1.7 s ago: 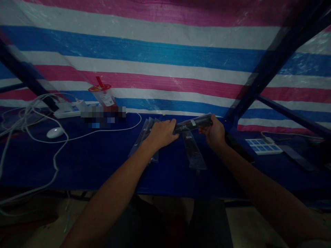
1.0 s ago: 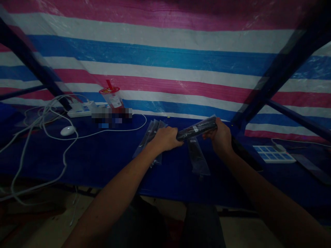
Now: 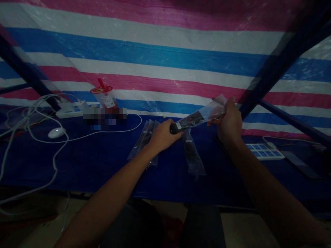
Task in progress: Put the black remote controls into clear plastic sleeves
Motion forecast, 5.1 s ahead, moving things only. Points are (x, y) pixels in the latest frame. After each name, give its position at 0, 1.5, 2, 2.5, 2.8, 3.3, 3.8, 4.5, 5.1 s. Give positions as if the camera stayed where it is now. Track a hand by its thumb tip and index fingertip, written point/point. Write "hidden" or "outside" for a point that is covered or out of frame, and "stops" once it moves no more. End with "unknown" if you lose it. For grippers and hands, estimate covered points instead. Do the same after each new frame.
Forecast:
black remote control: (186, 123) (175, 117) (184, 125) (185, 131) (186, 130) (185, 130) (187, 128) stops
clear plastic sleeve: (203, 114) (213, 120) (204, 129) (206, 130) (206, 130) (206, 130) (209, 130) stops
black battery cover: hidden hidden hidden hidden hidden hidden (172, 127) (166, 122) (166, 121)
left hand: (182, 133)/(175, 130) (167, 125)/(168, 117) (180, 135)/(176, 122) (182, 139)/(180, 128) (178, 131)/(172, 130) (176, 130)/(172, 129) (178, 130)/(176, 125) (173, 119)/(171, 127) (172, 118)/(171, 125)
right hand: (230, 96)/(211, 102) (228, 114)/(214, 115) (208, 118)/(192, 121) (193, 126)/(190, 127) (193, 126)/(191, 127) (193, 126)/(191, 126) (195, 125)/(195, 124) (198, 124)/(198, 126) (198, 125)/(198, 127)

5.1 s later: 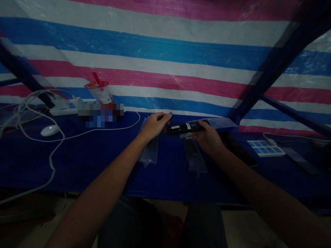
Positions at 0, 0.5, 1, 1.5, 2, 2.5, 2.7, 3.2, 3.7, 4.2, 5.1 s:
black remote control: (188, 127) (188, 127) (188, 126) (187, 124) (188, 124) (188, 123) (188, 123) (156, 113) (156, 113) (160, 117) (178, 121)
clear plastic sleeve: (210, 126) (210, 126) (210, 125) (211, 124) (211, 124) (211, 124) (211, 124) (207, 121) (208, 121) (209, 121) (213, 120)
black battery cover: (165, 117) (166, 119) (174, 126) (175, 124) (177, 125) (177, 125) (177, 125) hidden hidden hidden hidden
left hand: (172, 114)/(170, 122) (175, 121)/(173, 119) (177, 133)/(179, 124) (172, 120)/(176, 120) (174, 124)/(174, 127) (174, 122)/(173, 125) (174, 121)/(173, 125) (140, 107)/(145, 111) (139, 107)/(143, 112) (143, 109)/(148, 115) (164, 112)/(163, 115)
right hand: (198, 121)/(198, 123) (198, 121)/(198, 123) (197, 121)/(197, 122) (198, 119)/(197, 120) (198, 120)/(198, 120) (198, 119)/(198, 120) (198, 119)/(197, 119) (211, 115)/(203, 116) (211, 115)/(204, 117) (211, 115)/(204, 117) (193, 126)/(198, 114)

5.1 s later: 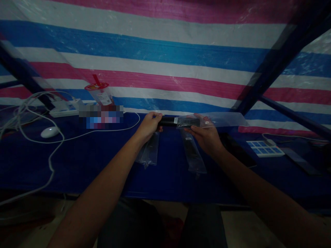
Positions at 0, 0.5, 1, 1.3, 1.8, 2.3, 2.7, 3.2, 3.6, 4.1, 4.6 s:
black remote control: (178, 122) (186, 123) (192, 125) (194, 125) (191, 119) (193, 121) (182, 131) (164, 130) (159, 135) hidden hidden
clear plastic sleeve: (212, 121) (207, 123) (204, 124) (203, 125) (186, 118) (186, 122) (176, 138) (159, 142) (156, 148) stops
black remote control: (191, 147) (191, 147) (191, 147) (191, 147) (191, 147) (191, 147) (191, 147) (191, 147) (193, 149) (197, 147) (198, 136)
clear plastic sleeve: (193, 151) (193, 151) (193, 151) (193, 151) (193, 151) (193, 151) (193, 151) (193, 151) (194, 151) (199, 150) (197, 139)
left hand: (163, 113)/(163, 116) (170, 114)/(164, 119) (172, 120)/(168, 124) (167, 120)/(166, 124) (161, 113)/(159, 116) (165, 112)/(161, 117) (175, 122)/(170, 118) (169, 132)/(172, 128) (167, 133)/(164, 129) (166, 135)/(163, 123) (176, 126)/(172, 124)
right hand: (192, 126)/(197, 115) (185, 126)/(188, 117) (178, 128)/(179, 122) (179, 127)/(182, 122) (202, 117)/(202, 117) (201, 119)/(202, 119) (188, 123)/(187, 123) (192, 127)/(193, 124) (182, 139)/(189, 133) (186, 141)/(190, 137) (198, 122)/(197, 121)

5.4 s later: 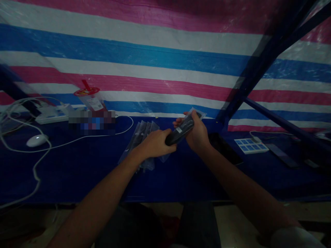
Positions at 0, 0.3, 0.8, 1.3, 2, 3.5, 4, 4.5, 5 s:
black remote control: (181, 130) (180, 129) (181, 121) (181, 119) (176, 130) (159, 112) (173, 129) (175, 130) (175, 131)
clear plastic sleeve: (183, 129) (180, 129) (183, 118) (189, 109) (191, 123) (194, 123) (190, 129) stops
left hand: (175, 146)/(172, 141) (173, 144)/(171, 140) (175, 141)/(171, 135) (176, 138)/(171, 133) (170, 138)/(169, 134) (152, 126)/(152, 120) (165, 136)/(163, 128) (171, 134)/(167, 129) (170, 132)/(166, 132)
right hand: (192, 109)/(186, 113) (196, 109)/(188, 113) (200, 94)/(192, 95) (209, 81)/(191, 83) (188, 117)/(187, 115) (201, 117)/(199, 115) (189, 124)/(186, 123) (184, 126)/(182, 122) (183, 127)/(181, 124)

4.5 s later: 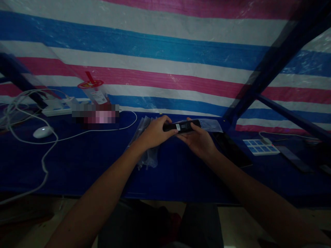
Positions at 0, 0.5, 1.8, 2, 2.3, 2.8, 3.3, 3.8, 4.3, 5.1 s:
black battery cover: hidden hidden hidden hidden (173, 128) (164, 121) (164, 122) (171, 127) (173, 130) (174, 128)
left hand: (176, 131)/(172, 125) (175, 129)/(171, 128) (173, 128)/(172, 128) (174, 127)/(174, 124) (175, 134)/(176, 125) (170, 120)/(171, 120) (170, 122)/(172, 122) (175, 132)/(175, 126) (176, 135)/(178, 128) (171, 127)/(174, 127)

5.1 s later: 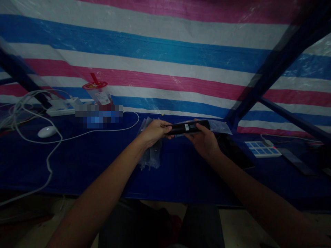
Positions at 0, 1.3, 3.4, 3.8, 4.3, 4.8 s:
black remote control: (188, 127) (158, 118) hidden (166, 120) (167, 122) (168, 122)
clear plastic sleeve: (209, 128) (208, 121) (207, 123) (208, 124) (210, 125) (211, 126)
left hand: (173, 128)/(176, 127) (139, 110)/(144, 113) unknown
right hand: (196, 124)/(196, 120) (212, 119)/(203, 116) (199, 124)/(200, 118) (197, 126)/(201, 119) (197, 126)/(201, 117) (197, 126)/(202, 116)

